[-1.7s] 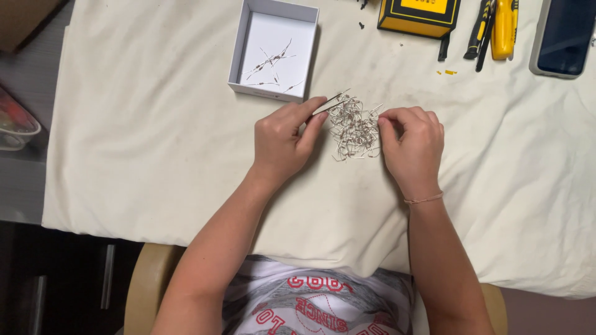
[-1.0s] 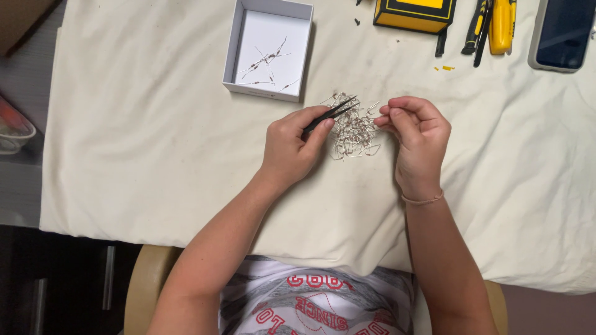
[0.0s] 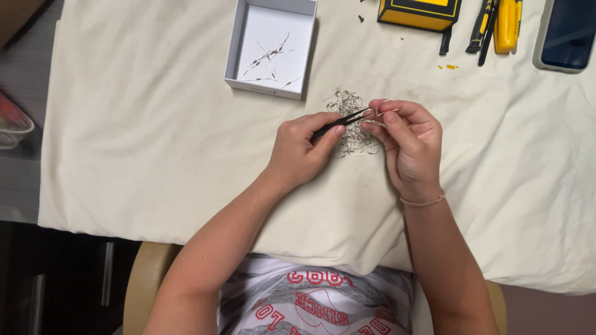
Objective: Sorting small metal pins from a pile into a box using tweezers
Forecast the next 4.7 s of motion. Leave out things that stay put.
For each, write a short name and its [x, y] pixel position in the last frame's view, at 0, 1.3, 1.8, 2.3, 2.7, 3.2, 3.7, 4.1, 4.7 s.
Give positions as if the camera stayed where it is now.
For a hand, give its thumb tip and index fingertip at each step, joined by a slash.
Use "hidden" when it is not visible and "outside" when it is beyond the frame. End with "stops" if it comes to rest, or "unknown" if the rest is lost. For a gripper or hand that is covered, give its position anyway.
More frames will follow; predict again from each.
black tweezers: [342, 121] [343, 127] [342, 127] [342, 130] [341, 133] [338, 128] stops
small metal wire pin: [380, 114] [373, 116] [370, 116] [370, 120] [371, 125] [369, 120] [364, 118] [367, 121] [367, 122]
left hand: [341, 127]/[345, 121] [340, 131]/[345, 136] [338, 131]/[345, 135] [339, 133]/[345, 138] [338, 134]/[346, 140] [334, 130]/[341, 135] stops
right hand: [389, 112]/[384, 109] [378, 113]/[377, 105] [367, 117]/[365, 114] [367, 124]/[363, 115] [365, 127]/[363, 123] [363, 127]/[367, 120] [367, 123]/[363, 122] [363, 129]/[361, 126] [365, 132]/[368, 124]

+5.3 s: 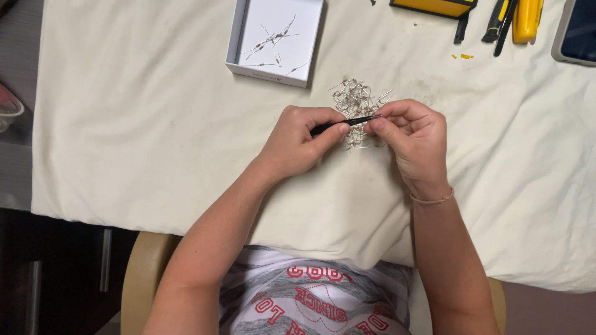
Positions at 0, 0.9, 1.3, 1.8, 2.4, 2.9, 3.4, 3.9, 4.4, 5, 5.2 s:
black tweezers: [345, 123] [344, 122] [342, 118] [335, 111] [341, 134] [348, 123] [362, 120] [354, 120] [265, 35] [321, 88] [340, 96]
small metal wire pin: [377, 116] [375, 117] [372, 112] [368, 101] [366, 133] [367, 118] [382, 112] [380, 112] [281, 14] [298, 37] [298, 37]
left hand: [343, 126]/[351, 128] [339, 124]/[346, 128] [337, 119]/[343, 127] [331, 113]/[339, 119] [338, 134]/[342, 138] [341, 128]/[340, 131] [350, 128]/[351, 128] [349, 124]/[354, 126] [256, 48]/[259, 64] [324, 94]/[322, 78] [339, 104]/[339, 96]
right hand: [372, 120]/[377, 113] [367, 122]/[368, 119] [362, 124]/[365, 118] [356, 135]/[360, 108] [363, 137]/[360, 127] [366, 115]/[374, 112] [391, 106]/[387, 110] [410, 93]/[387, 96] [395, 108]/[400, 94] [400, 102]/[401, 99] [391, 104]/[394, 100]

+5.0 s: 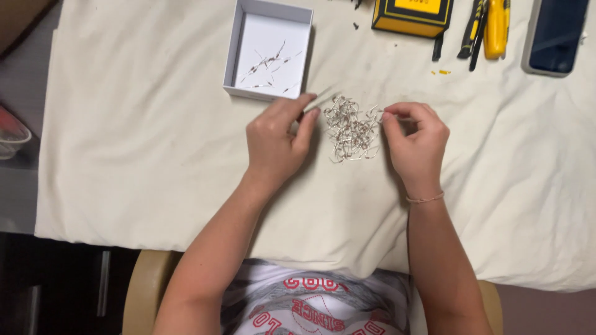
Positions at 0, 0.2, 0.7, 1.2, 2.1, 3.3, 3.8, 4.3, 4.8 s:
black tweezers: [312, 105] [330, 112] [340, 134] [344, 145] [344, 152] [345, 151] [345, 152] [345, 152] [333, 129]
small metal wire pin: [381, 114] [377, 113] [375, 126] [370, 143] [372, 153] [374, 149] [374, 152] [374, 150] [360, 118]
left hand: [315, 111]/[313, 97] [329, 120]/[329, 112] [340, 139]/[344, 134] [342, 150]/[347, 142] [342, 156]/[345, 152] [343, 151]/[346, 156] [343, 153]/[346, 156] [343, 152]/[345, 156] [329, 130]/[335, 140]
right hand: [387, 116]/[387, 114] [377, 118]/[380, 115] [382, 130]/[378, 137] [373, 140]/[371, 149] [375, 152]/[386, 159] [375, 151]/[388, 156] [376, 152]/[389, 157] [376, 152]/[389, 156] [358, 128]/[361, 121]

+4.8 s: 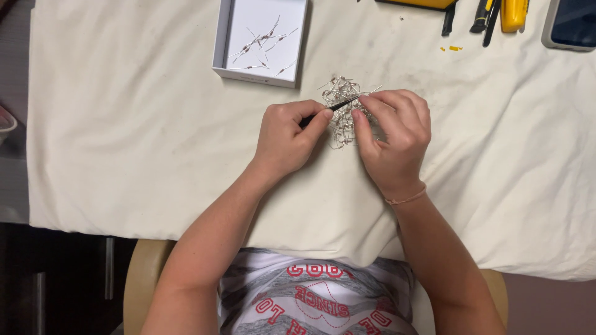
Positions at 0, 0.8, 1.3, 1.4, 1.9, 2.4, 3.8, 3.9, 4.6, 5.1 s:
black tweezers: [331, 109] [336, 116] [332, 114] [328, 109] [333, 122] [335, 128] [335, 123] [333, 123] [242, 47] [325, 102]
small metal wire pin: [359, 96] [362, 106] [361, 104] [358, 95] [364, 115] [364, 124] [364, 119] [363, 116] hidden hidden
small metal wire pin: hidden hidden hidden hidden hidden hidden hidden hidden [374, 111] [381, 99]
left hand: [326, 110]/[332, 121] [332, 117]/[335, 127] [326, 117]/[331, 127] [322, 111]/[329, 124] [329, 121]/[331, 133] [332, 127]/[333, 134] [330, 123]/[333, 133] [328, 123]/[332, 132] [238, 55]/[234, 40] [329, 110]/[330, 93]
right hand: [357, 107]/[360, 99] [362, 113]/[346, 114] [355, 121]/[345, 107] [352, 125]/[342, 109] [362, 120]/[357, 117] [365, 127]/[360, 121] [354, 135]/[358, 113] [353, 136]/[359, 107] [382, 113]/[380, 114] [387, 102]/[385, 98]

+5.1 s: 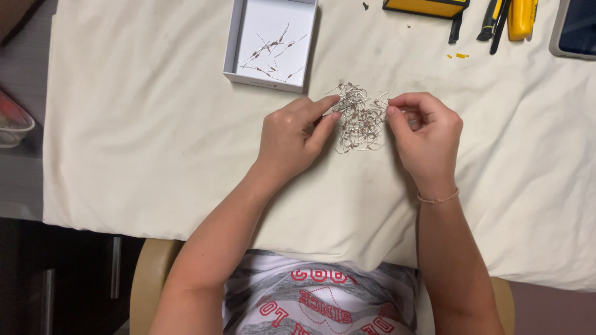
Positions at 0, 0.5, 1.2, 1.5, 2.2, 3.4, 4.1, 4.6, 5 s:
black tweezers: [332, 108] [339, 116] [344, 123] [345, 123] [342, 120] [345, 122] [344, 128] [340, 128] [338, 123]
small metal wire pin: [386, 105] [384, 108] [381, 111] [376, 115] [374, 110] [374, 109] [376, 120] [371, 120] [369, 116]
left hand: [335, 115]/[337, 99] [340, 123]/[346, 110] [343, 127]/[348, 121] [342, 125]/[348, 127] [338, 120]/[341, 131] [340, 122]/[348, 132] [342, 127]/[351, 138] [337, 126]/[347, 131] [334, 123]/[342, 128]
right hand: [393, 109]/[391, 105] [392, 110]/[389, 107] [393, 108]/[387, 107] [385, 111]/[379, 111] [384, 113]/[386, 91] [364, 114]/[370, 105] [368, 124]/[369, 110] [367, 127]/[368, 119] [360, 129]/[363, 121]

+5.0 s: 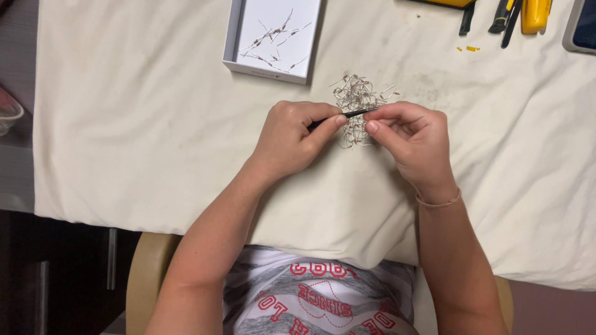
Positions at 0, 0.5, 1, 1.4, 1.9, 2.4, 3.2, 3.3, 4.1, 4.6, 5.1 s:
black tweezers: [343, 116] [346, 129] [354, 143] [354, 148] [352, 135] [353, 123] [351, 117] stops
small metal wire pin: [375, 109] [380, 127] [375, 144] [386, 152] [385, 134] [389, 113] [383, 106] stops
left hand: [339, 116]/[347, 122] [341, 129]/[349, 133] [350, 145]/[344, 149] [353, 150]/[357, 153] [348, 137]/[354, 142] [350, 126]/[357, 133] [350, 117]/[355, 132] [352, 118]/[357, 133] [346, 119]/[350, 129] stops
right hand: [365, 122]/[369, 114] [396, 120]/[375, 121] [370, 143]/[366, 142] [381, 141]/[374, 141] [387, 122]/[385, 117] [398, 110]/[382, 93] [380, 111]/[399, 94] [379, 112]/[397, 93] [380, 111]/[384, 105] [386, 111]/[384, 107] [391, 108]/[382, 110]

